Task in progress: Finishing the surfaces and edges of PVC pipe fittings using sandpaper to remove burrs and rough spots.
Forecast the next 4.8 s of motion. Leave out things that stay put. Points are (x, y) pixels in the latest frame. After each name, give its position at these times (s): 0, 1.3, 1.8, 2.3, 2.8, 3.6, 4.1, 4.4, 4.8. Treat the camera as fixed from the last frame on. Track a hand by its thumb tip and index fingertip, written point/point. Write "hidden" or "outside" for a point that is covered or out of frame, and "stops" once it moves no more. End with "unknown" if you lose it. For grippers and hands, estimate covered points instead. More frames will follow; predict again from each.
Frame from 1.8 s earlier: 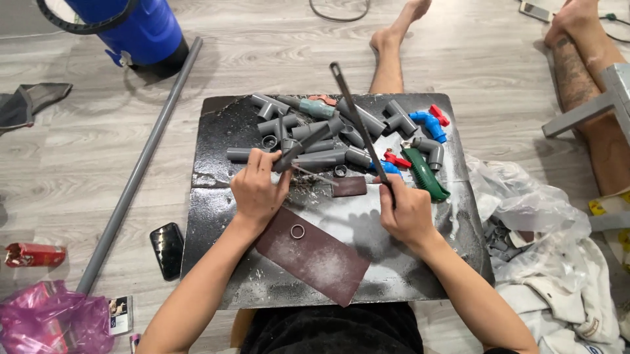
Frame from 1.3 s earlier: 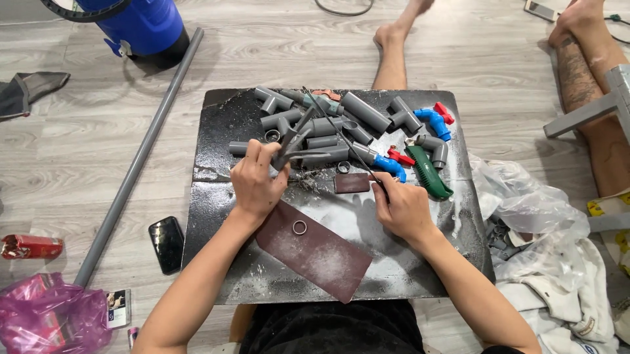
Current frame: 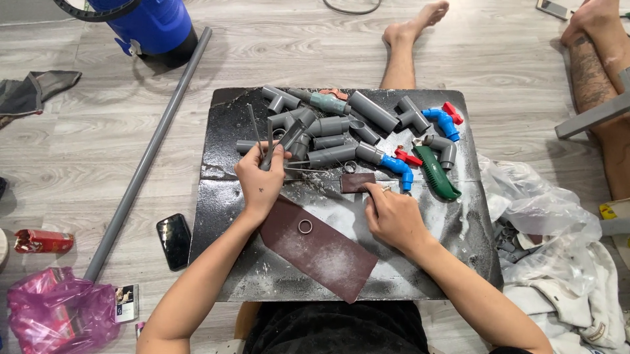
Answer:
gray PVC pipe piece split into prongs: (282, 144) (287, 160) (302, 165) (293, 166) (306, 171) (289, 159) (261, 139) (270, 158) (304, 174)
mini hacksaw with black handle: (340, 157) (328, 152) (328, 152) (325, 156) (324, 142) (322, 146) (324, 166) (325, 164) (321, 144)
left hand: (278, 148)/(282, 146) (293, 153)/(293, 161) (298, 156)/(297, 163) (289, 158)/(288, 166) (305, 161)/(303, 170) (296, 165)/(296, 169) (258, 140)/(262, 143) (275, 146)/(277, 155) (305, 163)/(302, 170)
right hand: (371, 197)/(367, 188) (358, 201)/(357, 194) (354, 205)/(353, 199) (350, 201)/(351, 189) (353, 200)/(354, 194) (360, 199)/(359, 192) (352, 206)/(354, 198) (352, 206)/(355, 203) (354, 203)/(357, 203)

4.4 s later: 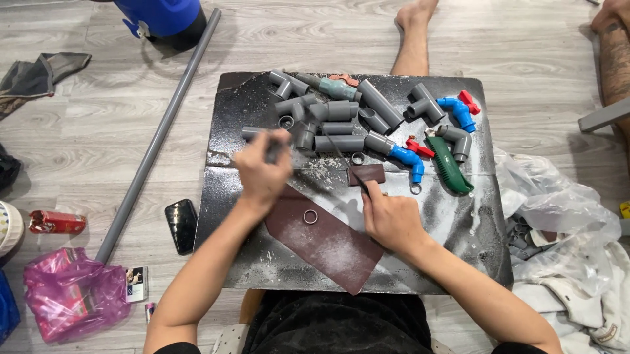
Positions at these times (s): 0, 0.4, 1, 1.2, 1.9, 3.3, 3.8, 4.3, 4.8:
gray PVC pipe piece split into prongs: (281, 146) (315, 162) (331, 170) (299, 144) (283, 130) (297, 149) (279, 146) (297, 144) (330, 177)
mini hacksaw with black handle: (338, 152) (334, 130) (359, 109) (345, 120) (337, 148) (343, 156) (339, 161) (333, 143) (338, 130)
left hand: (285, 132)/(287, 142) (317, 151)/(313, 158) (325, 165)/(322, 170) (297, 141)/(295, 148) (279, 132)/(283, 127) (303, 140)/(303, 143) (289, 138)/(290, 141) (299, 131)/(294, 139) (336, 166)/(328, 173)
right hand: (365, 197)/(368, 194) (367, 193)/(370, 194) (375, 185)/(375, 184) (372, 192)/(371, 187) (367, 195)/(366, 186) (361, 197)/(360, 195) (357, 204)/(357, 200) (360, 203)/(361, 206) (364, 193)/(366, 195)

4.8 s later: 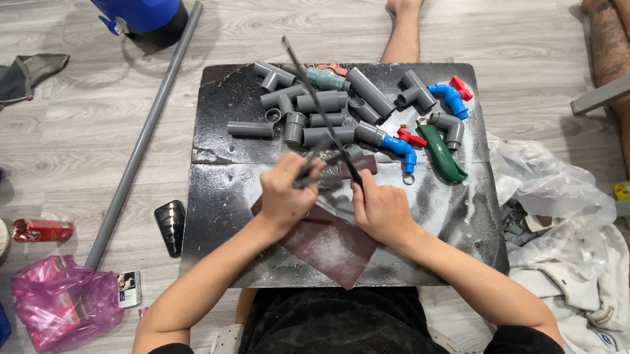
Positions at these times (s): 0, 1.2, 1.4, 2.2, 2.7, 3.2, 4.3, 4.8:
gray PVC pipe piece split into prongs: (320, 171) (263, 122) (291, 140) (299, 150) (295, 153) (294, 148) (267, 133) (266, 135)
mini hacksaw with black handle: (327, 123) (321, 147) (322, 131) (326, 124) (321, 129) (316, 131) (317, 155) (310, 139)
left hand: (325, 159)/(317, 167) (263, 118)/(261, 123) (291, 133)/(289, 138) (301, 139)/(297, 142) (298, 140)/(296, 148) (290, 138)/(290, 141) (266, 125)/(266, 131) (264, 125)/(262, 127)
right hand: (355, 186)/(358, 187) (352, 196)/(356, 196) (351, 193)/(354, 191) (349, 193)/(349, 194) (348, 196)/(352, 192) (349, 197)/(352, 195) (349, 203)/(351, 204) (355, 199)/(355, 185)

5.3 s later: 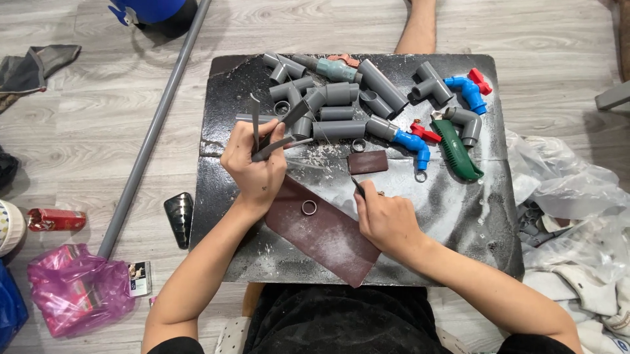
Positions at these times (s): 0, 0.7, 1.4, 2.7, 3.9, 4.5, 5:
gray PVC pipe piece split into prongs: (281, 130) (280, 130) (287, 132) (283, 135) (279, 137) (301, 149) (307, 152)
mini hacksaw with black handle: (332, 150) (339, 151) (336, 144) (339, 150) (337, 153) (327, 128) (324, 124)
left hand: (278, 119)/(275, 120) (278, 129)/(279, 134) (288, 128)/(285, 135) (289, 131)/(294, 136) (283, 121)/(283, 132) (304, 137)/(298, 145) (312, 148)/(304, 151)

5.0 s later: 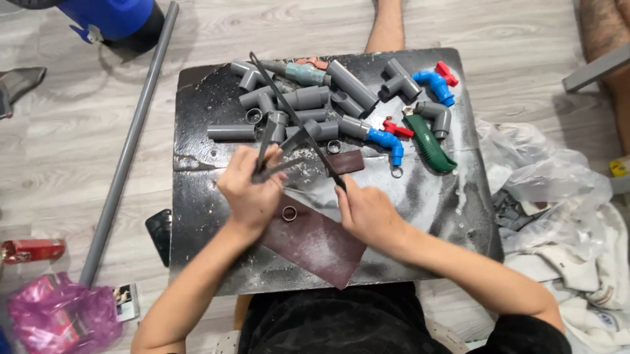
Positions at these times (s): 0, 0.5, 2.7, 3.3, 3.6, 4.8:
gray PVC pipe piece split into prongs: (282, 154) (260, 140) (291, 135) (283, 133) (268, 122) (275, 112)
mini hacksaw with black handle: (300, 125) (309, 141) (337, 135) (337, 135) (337, 135) (324, 131)
left hand: (287, 150)/(279, 153) (271, 132)/(264, 140) (288, 150)/(283, 134) (276, 157)/(274, 119) (262, 159)/(262, 111) (289, 151)/(276, 115)
right hand: (336, 189)/(341, 197) (338, 192)/(346, 197) outside (311, 319)/(298, 325) (287, 348)/(318, 324) (357, 161)/(361, 160)

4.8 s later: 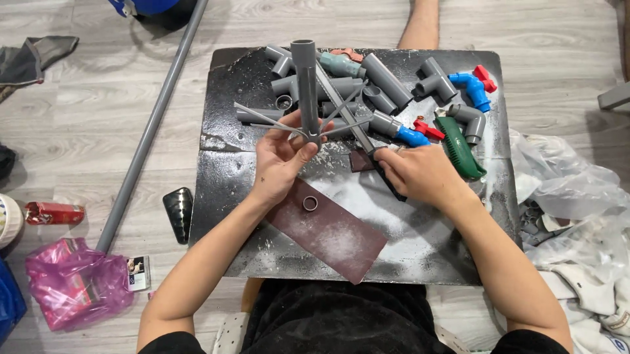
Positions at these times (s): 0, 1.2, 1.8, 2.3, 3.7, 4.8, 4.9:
gray PVC pipe piece split into prongs: (308, 103) (317, 107) (319, 104) (322, 104) (306, 120) (296, 115) (298, 108)
mini hacksaw with black handle: (353, 126) (355, 125) (420, 140) (398, 140) (362, 130) (350, 124) (347, 118)
left hand: (319, 144)/(309, 106) (322, 147)/(315, 113) (311, 139)/(309, 107) (306, 129)/(269, 85) (301, 128)/(301, 106) (303, 124)/(276, 106) (303, 113)/(264, 79)
right hand: (385, 159)/(389, 158) (378, 170)/(380, 153) (415, 139)/(415, 126) (408, 140)/(401, 132) (386, 161)/(386, 155) (385, 166)/(384, 160) (385, 168)/(385, 160)

